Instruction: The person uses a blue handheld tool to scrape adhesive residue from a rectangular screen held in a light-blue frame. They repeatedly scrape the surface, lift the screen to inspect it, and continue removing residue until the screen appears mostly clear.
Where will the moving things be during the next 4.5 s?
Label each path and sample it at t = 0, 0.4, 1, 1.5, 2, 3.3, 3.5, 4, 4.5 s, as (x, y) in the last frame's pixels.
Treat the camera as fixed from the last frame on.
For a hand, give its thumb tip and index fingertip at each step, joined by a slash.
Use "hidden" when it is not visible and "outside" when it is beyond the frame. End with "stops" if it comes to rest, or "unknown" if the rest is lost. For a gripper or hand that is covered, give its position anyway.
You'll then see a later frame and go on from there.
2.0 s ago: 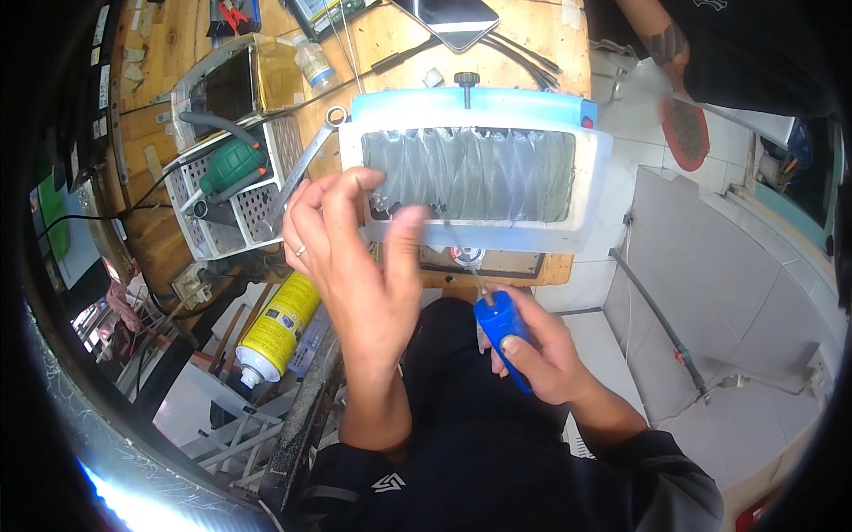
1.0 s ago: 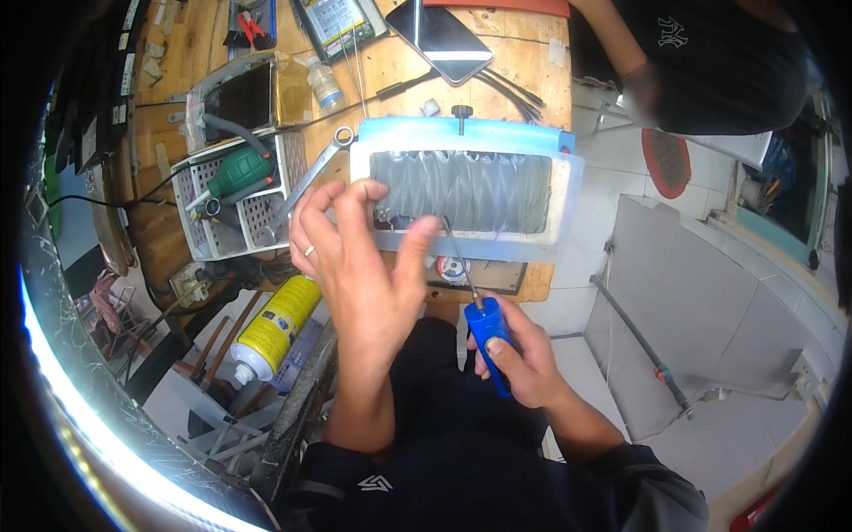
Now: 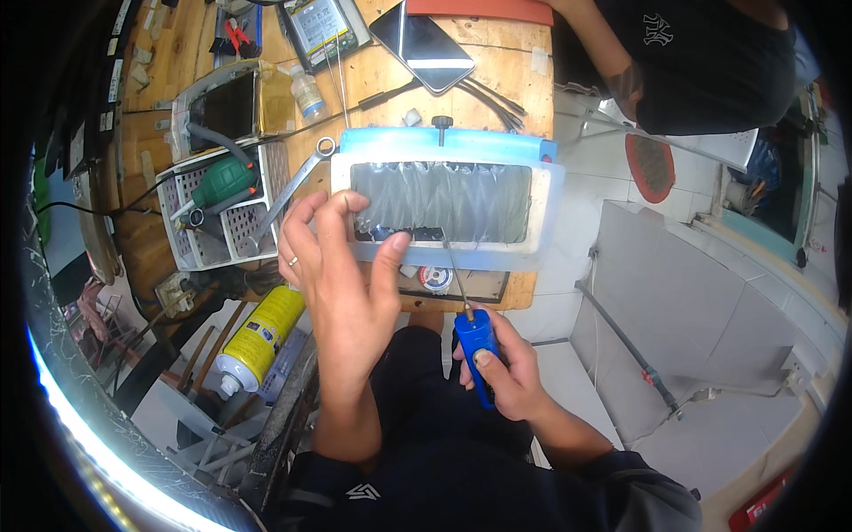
blue glue-remover tool with metal rod: (475, 339) (476, 338) (474, 341) (479, 341) (482, 342) (479, 347) (475, 343) (442, 356) (463, 319)
left hand: (415, 242)/(355, 208) (409, 234)/(357, 204) (425, 230)/(400, 206) (443, 233)/(403, 206) (428, 224)/(403, 202) (429, 233)/(402, 209) (369, 235)/(374, 206) (358, 290)/(375, 298) (345, 241)/(350, 209)
right hand: (473, 355)/(467, 307) (473, 355)/(468, 308) (474, 356)/(469, 309) (477, 358)/(472, 308) (480, 357)/(477, 308) (476, 364)/(476, 315) (470, 359)/(466, 310) (449, 380)/(424, 329) (471, 334)/(445, 291)

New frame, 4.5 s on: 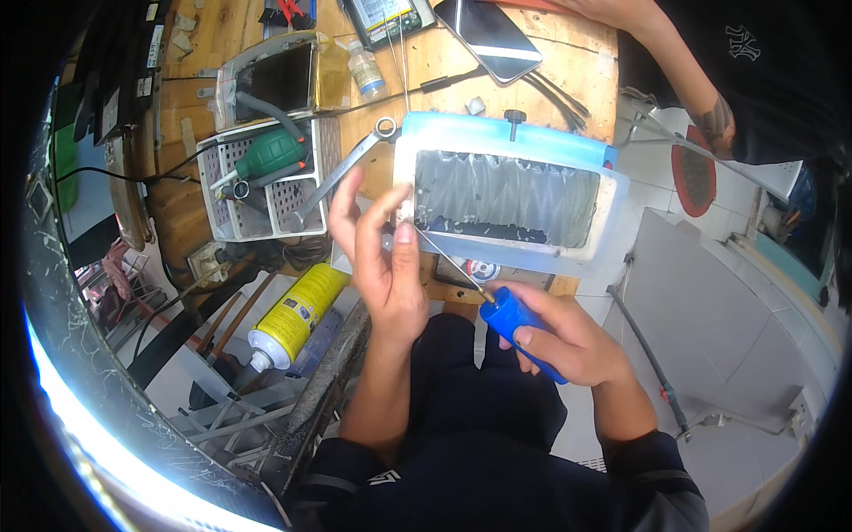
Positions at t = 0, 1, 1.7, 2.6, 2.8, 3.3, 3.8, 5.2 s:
blue glue-remover tool with metal rod: (509, 317) (513, 312) (505, 319) (508, 304) (505, 307) (504, 302) (493, 302) (497, 303)
left hand: (401, 227)/(407, 195) (407, 232)/(421, 186) (412, 207)/(419, 186) (415, 208)/(421, 187) (404, 199)/(418, 183) (410, 203)/(418, 185) (421, 222)/(419, 179) (420, 200)/(423, 171)
right hand: (515, 333)/(493, 286) (520, 325)/(499, 282) (511, 334)/(489, 292) (514, 321)/(495, 275) (511, 323)/(492, 278) (508, 320)/(492, 272) (497, 318)/(484, 272) (501, 318)/(488, 274)

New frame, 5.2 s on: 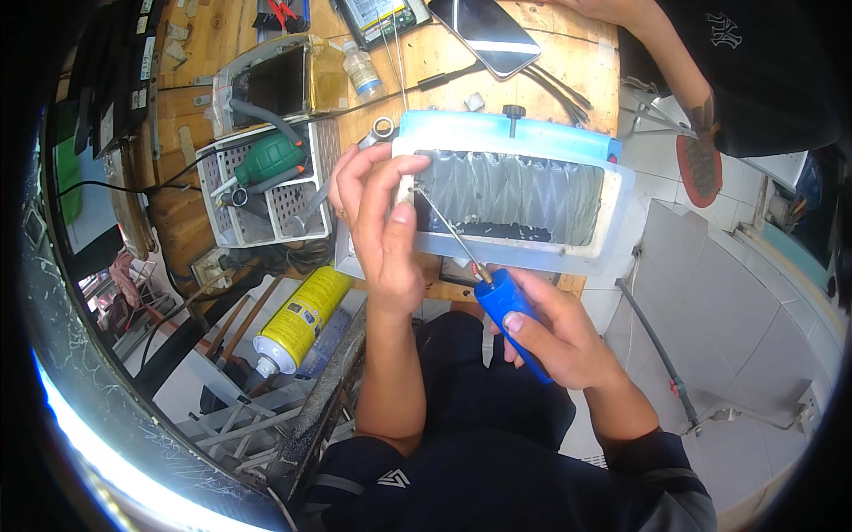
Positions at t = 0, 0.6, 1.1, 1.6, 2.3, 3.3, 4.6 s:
blue glue-remover tool with metal rod: (502, 302) (502, 299) (502, 313) stops
left hand: (419, 200)/(422, 171) (411, 183)/(422, 163) (419, 217)/(423, 166) (418, 218)/(424, 168) (417, 219)/(424, 173) (418, 215)/(429, 176) (443, 203)/(427, 171)
right hand: (505, 318)/(492, 273) (506, 318)/(493, 271) (506, 330)/(488, 284) (509, 327)/(491, 281) (507, 334)/(490, 290) (495, 337)/(487, 286) (498, 337)/(497, 282)

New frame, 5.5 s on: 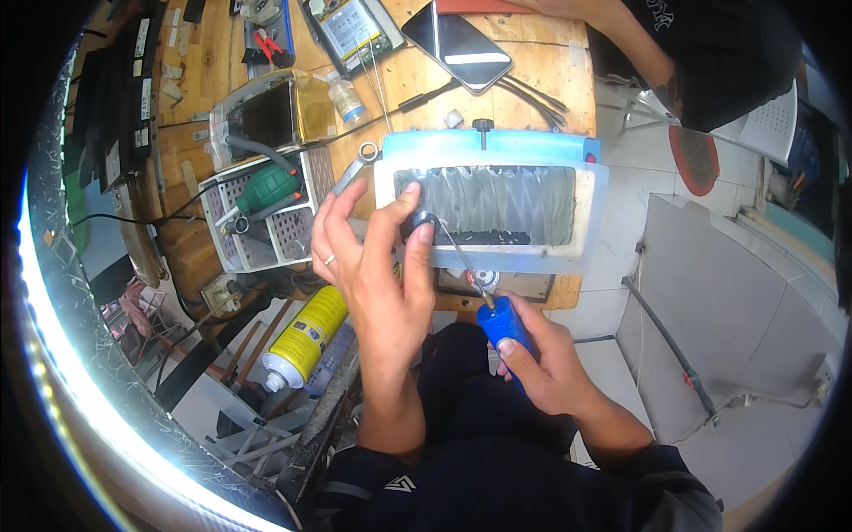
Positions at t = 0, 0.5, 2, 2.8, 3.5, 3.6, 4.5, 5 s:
blue glue-remover tool with metal rod: (502, 326) (502, 327) (501, 329) (504, 329) (511, 329) (509, 330) (517, 332) (518, 335)
left hand: (435, 227)/(410, 198) (427, 227)/(412, 197) (441, 224)/(400, 170) (456, 219)/(409, 164) (466, 228)/(403, 159) (477, 218)/(409, 152) (475, 212)/(419, 191) (475, 216)/(419, 194)
right hand: (499, 345)/(500, 291) (501, 347)/(502, 298) (496, 351)/(501, 302) (499, 349)/(507, 299) (506, 350)/(514, 301) (506, 349)/(515, 300) (512, 354)/(520, 305) (513, 356)/(523, 306)

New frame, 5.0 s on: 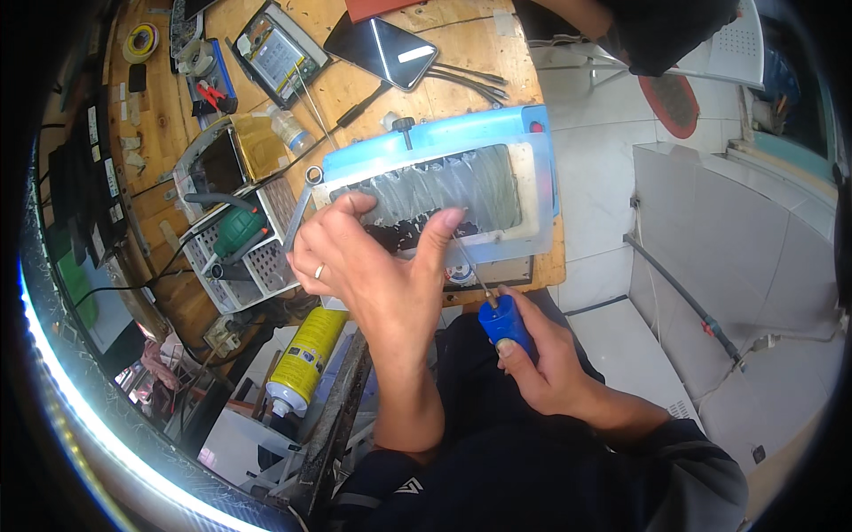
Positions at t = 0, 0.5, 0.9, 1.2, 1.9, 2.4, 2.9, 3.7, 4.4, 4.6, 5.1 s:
blue glue-remover tool with metal rod: (503, 323) (503, 326) (504, 324) (480, 328) (461, 304) (452, 301) (449, 302) (456, 305) (470, 311) (472, 311) (478, 311)
left hand: (427, 214)/(366, 206) (426, 221)/(378, 217) (449, 217)/(380, 214) (376, 243)/(336, 217) (355, 241)/(324, 205) (344, 227)/(294, 191) (347, 236)/(287, 200) (356, 220)/(334, 192) (371, 227)/(352, 213) (370, 225)/(353, 213) (377, 222)/(352, 204)
right hand: (501, 346)/(504, 293) (500, 349)/(505, 295) (502, 347)/(505, 294) (478, 349)/(480, 293) (461, 327)/(458, 274) (454, 327)/(449, 268) (453, 321)/(443, 260) (459, 328)/(458, 275) (473, 334)/(469, 276) (475, 333)/(469, 275) (480, 334)/(475, 270)

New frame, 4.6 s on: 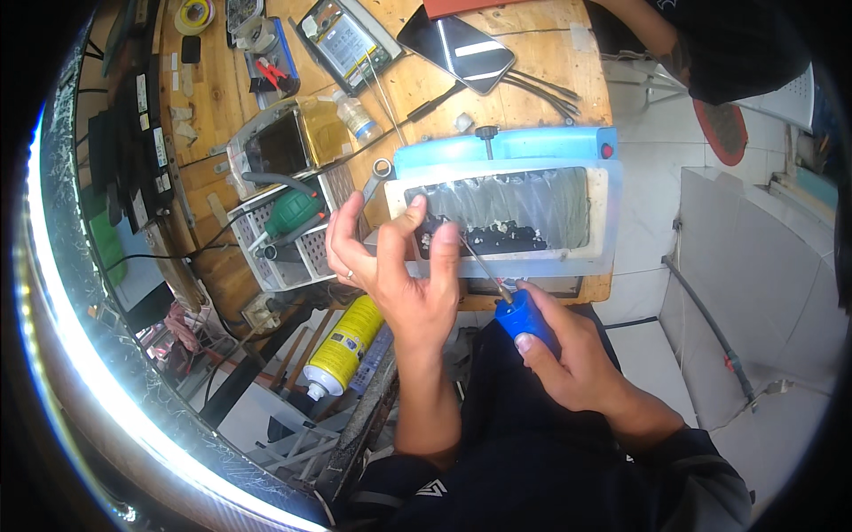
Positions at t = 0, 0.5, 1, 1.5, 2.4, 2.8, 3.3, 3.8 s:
blue glue-remover tool with metal rod: (522, 319) (528, 320) (538, 319) (536, 322) (540, 328) (570, 307) (548, 314) (543, 331)
left hand: (435, 224)/(420, 210) (443, 222)/(420, 202) (444, 227)/(415, 211) (452, 238)/(413, 207) (463, 233)/(453, 220) (495, 216)/(466, 203) (468, 222)/(454, 213) (465, 230)/(451, 222)
right hand: (522, 341)/(523, 283) (527, 342)/(531, 280) (536, 343)/(541, 286) (536, 346)/(544, 285) (541, 350)/(546, 295) (565, 313)/(564, 268) (550, 333)/(554, 284) (546, 351)/(545, 299)

